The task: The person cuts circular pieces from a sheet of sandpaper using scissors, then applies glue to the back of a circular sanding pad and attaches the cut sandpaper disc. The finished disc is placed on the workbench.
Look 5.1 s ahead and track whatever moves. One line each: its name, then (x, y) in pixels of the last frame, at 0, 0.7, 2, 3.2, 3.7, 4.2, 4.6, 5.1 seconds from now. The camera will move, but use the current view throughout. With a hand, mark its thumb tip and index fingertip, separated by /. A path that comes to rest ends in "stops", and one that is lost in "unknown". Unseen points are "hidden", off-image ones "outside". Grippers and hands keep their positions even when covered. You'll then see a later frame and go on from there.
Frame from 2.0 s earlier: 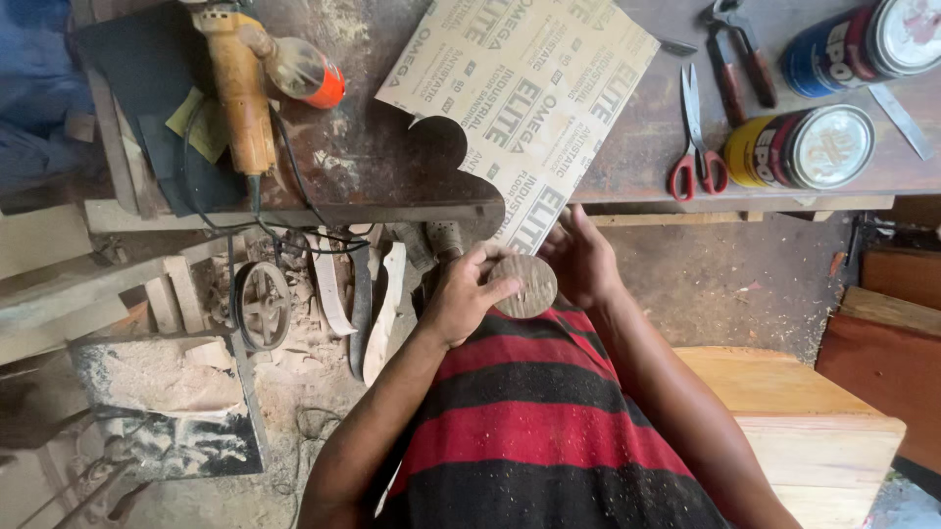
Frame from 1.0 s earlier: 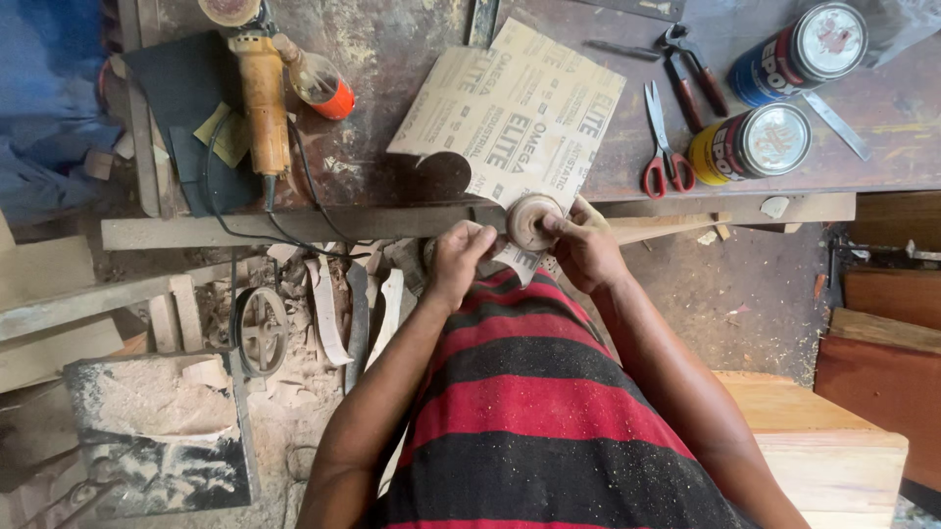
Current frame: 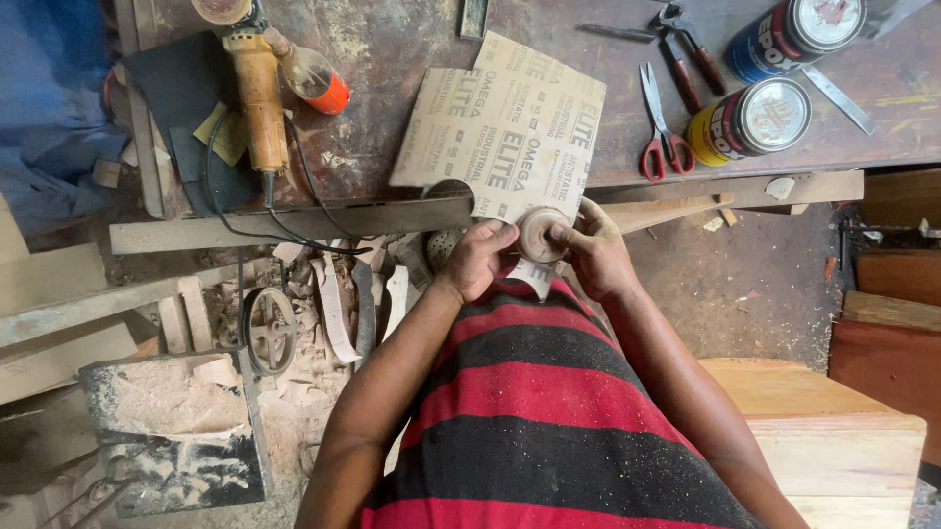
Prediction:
printed sandpaper sheet: (507, 135) (531, 148) (503, 135) (469, 146) (460, 144) (465, 125) (475, 131) (487, 105)
round sanding pad: (544, 235) (590, 243) (623, 200) (477, 230) (467, 226) (474, 215) (468, 212) (490, 192)
left hand: (508, 224)/(529, 226) (446, 207)/(444, 185) (452, 227)/(454, 179) (468, 232)/(475, 198) (460, 222)/(460, 189) (466, 212)/(471, 183) (463, 215)/(465, 174) (486, 193)/(497, 162)
right hand: (556, 227)/(556, 193) (595, 232)/(624, 197) (639, 185)/(651, 152) (528, 219)/(512, 215) (561, 257)/(542, 247) (583, 315)/(577, 314) (579, 322)/(565, 336) (580, 326)/(576, 337)

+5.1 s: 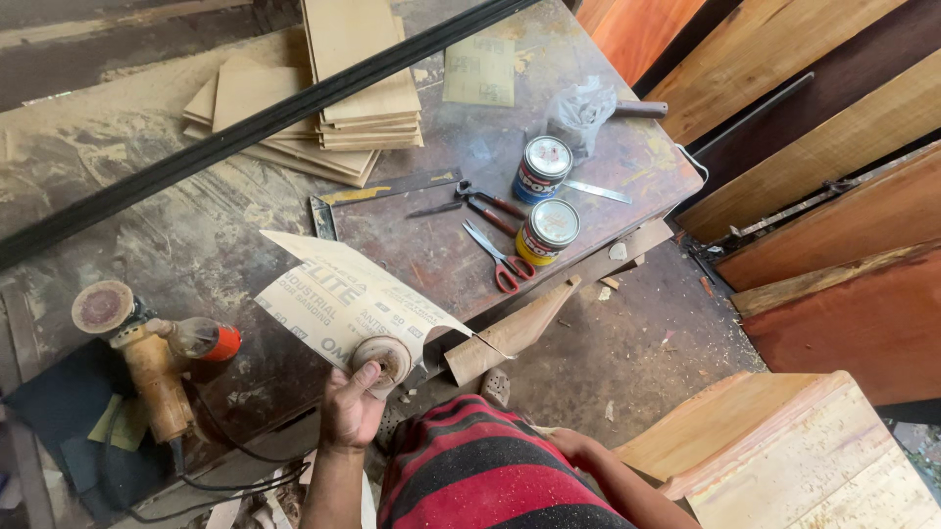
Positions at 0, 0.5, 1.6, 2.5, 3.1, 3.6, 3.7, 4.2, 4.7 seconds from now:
round sanding pad: (381, 361) (332, 371) (336, 363) stops
left hand: (374, 365)/(375, 336) (328, 355)/(299, 343) (400, 403)/(414, 379) (390, 417)/(389, 404) (400, 420)/(406, 415) (421, 432)/(428, 426) (426, 436)/(433, 433) (425, 443)/(428, 430) (404, 436)/(413, 424)
right hand: (522, 436)/(527, 449) (507, 393)/(503, 353) (436, 418)/(395, 393) (410, 422)/(372, 400) (445, 431)/(404, 396) (422, 420)/(389, 382) (421, 419)/(388, 383) (465, 434)/(461, 423) (465, 434)/(457, 428)

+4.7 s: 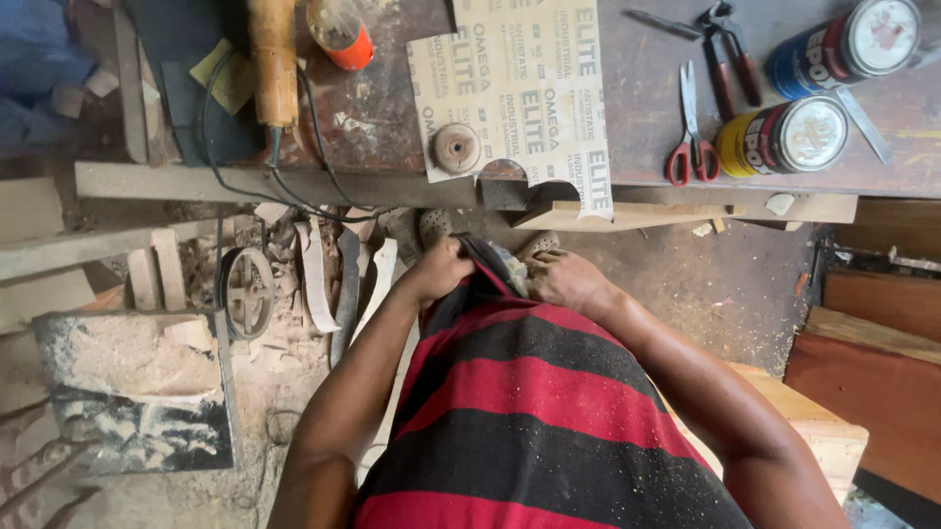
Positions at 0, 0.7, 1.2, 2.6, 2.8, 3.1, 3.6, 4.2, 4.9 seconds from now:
left hand: (486, 260)/(500, 255) (472, 238)/(471, 234) (495, 239)/(499, 238) (530, 270)/(532, 233) (532, 270)/(537, 233) (529, 263)/(536, 227) (497, 220)/(500, 194) (456, 181)/(435, 135) (450, 171)/(426, 161)
right hand: (537, 292)/(532, 282) (522, 267)/(509, 228) (511, 262)/(499, 204) (526, 256)/(512, 231) (526, 257)/(517, 230) (536, 250)/(520, 225) (539, 253)/(525, 200) (614, 236)/(622, 202) (678, 161)/(695, 149)

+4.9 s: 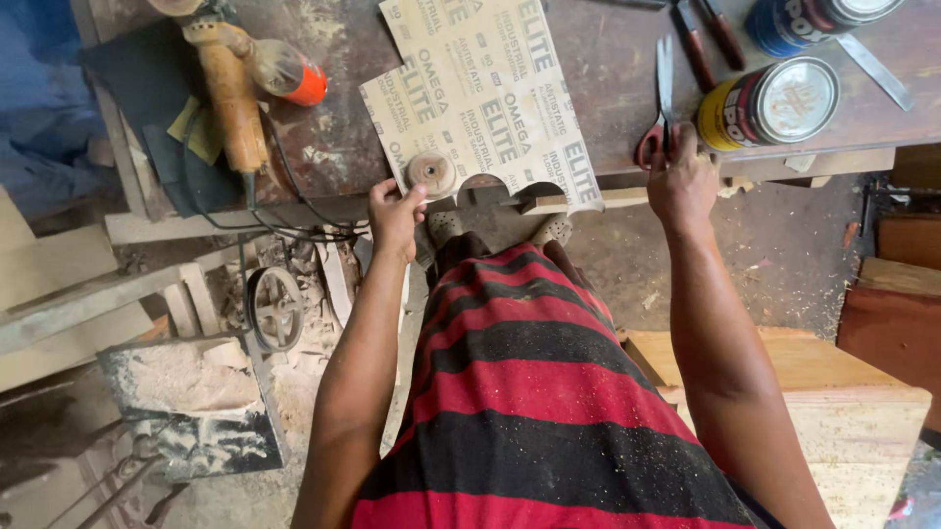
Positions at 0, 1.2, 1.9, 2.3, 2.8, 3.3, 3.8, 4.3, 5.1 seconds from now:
printed sandpaper sheet: (481, 96) (469, 124) (484, 130) (484, 129) (488, 132) (490, 134) (490, 134) (488, 132) (477, 150)
round sanding pad: (429, 173) (475, 199) (516, 223) (516, 222) (518, 226) (519, 229) (519, 229) (517, 227) (511, 240)
red-handled scissors: (665, 115) (639, 190) (547, 188) (547, 187) (545, 193) (545, 194) (545, 196) (543, 197) (533, 202)
left hand: (422, 185)/(400, 177) (466, 208)/(478, 176) (498, 212)/(533, 194) (483, 192)/(528, 186) (487, 198)/(529, 192) (488, 200)/(531, 193) (489, 200)/(530, 194) (488, 201)/(528, 192) (510, 229)/(532, 208)
right hand: (653, 143)/(670, 127) (617, 228)/(638, 171) (536, 232)/(575, 165) (538, 229)/(578, 163) (540, 236)/(577, 168) (540, 239)/(576, 170) (542, 238)/(578, 170) (542, 239)/(577, 169) (536, 246)/(572, 171)

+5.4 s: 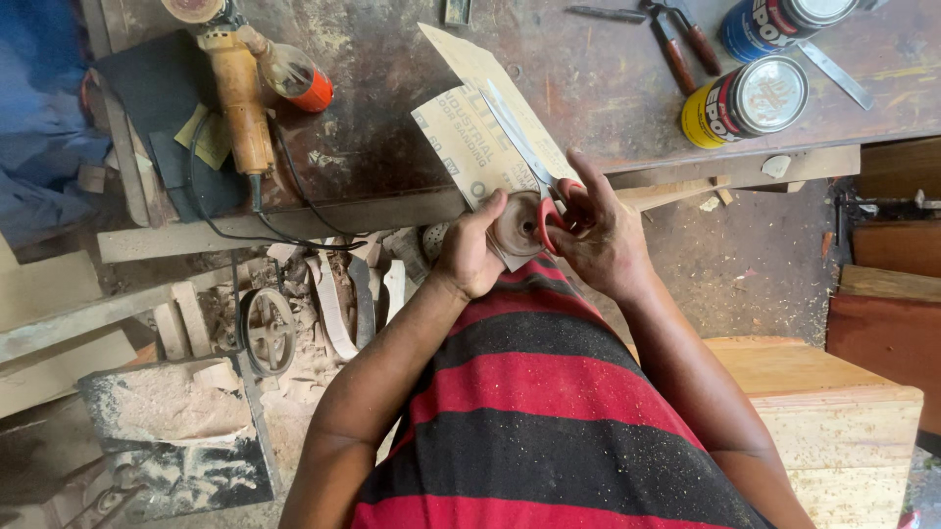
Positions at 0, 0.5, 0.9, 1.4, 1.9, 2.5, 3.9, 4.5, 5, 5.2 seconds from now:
printed sandpaper sheet: (487, 137) (484, 136) (455, 120) (409, 86) (429, 92) (428, 106) (439, 106) (442, 109) (442, 111) (450, 111)
round sanding pad: (520, 223) (518, 223) (498, 193) (462, 149) (478, 160) (481, 167) (492, 169) (498, 172) (495, 175) (502, 178)
red-handled scissors: (543, 179) (542, 177) (604, 182) (570, 234) (541, 220) (538, 220) (538, 213) (542, 215) (539, 214) (545, 219)
left hand: (499, 191)/(535, 184) (524, 216)/(535, 188) (495, 193)/(501, 163) (451, 151)/(446, 114) (474, 163)/(468, 129) (478, 171)/(475, 140) (486, 173)/(483, 142) (491, 178)/(489, 148) stops
right hand: (544, 230)/(575, 154) (546, 227)/(574, 153) (571, 245)/(604, 161) (568, 285)/(553, 227) (541, 267)/(524, 207) (541, 273)/(522, 212) (522, 268)/(513, 205) (518, 256)/(522, 193) (519, 258)/(521, 199) (527, 255)/(529, 192)

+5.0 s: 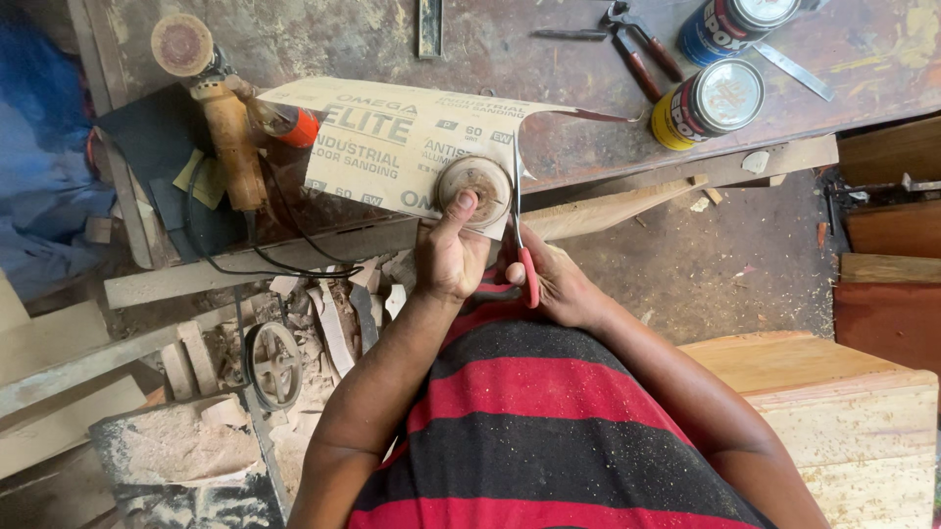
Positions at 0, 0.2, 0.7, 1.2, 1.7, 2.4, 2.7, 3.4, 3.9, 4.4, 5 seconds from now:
printed sandpaper sheet: (418, 138) (425, 137) (427, 137) (424, 135) (421, 139) (426, 137) (428, 140) (433, 136) (435, 144) (435, 138) (444, 150)
round sanding pad: (473, 193) (480, 195) (479, 195) (478, 199) (478, 202) (480, 207) (479, 208) (478, 213) (477, 217) (473, 220) (461, 236)
red-handled scissors: (519, 226) (526, 230) (525, 230) (527, 233) (526, 236) (530, 235) (530, 235) (531, 235) (531, 238) (527, 239) (503, 248)
left hand: (468, 197)/(465, 172) (472, 200)/(468, 171) (471, 199)/(469, 172) (470, 202)/(467, 177) (472, 207)/(471, 183) (475, 211)/(475, 184) (475, 212)/(479, 187) (471, 217)/(475, 188) (471, 219)/(470, 187) (467, 221)/(471, 193) (457, 236)/(460, 215)
right hand: (503, 269)/(501, 214) (510, 266)/(508, 206) (510, 270)/(501, 218) (519, 270)/(507, 222) (515, 279)/(505, 228) (523, 277)/(508, 231) (522, 274)/(513, 228) (528, 282)/(512, 228) (526, 279)/(513, 237) (526, 283)/(511, 233) (510, 267)/(490, 255)

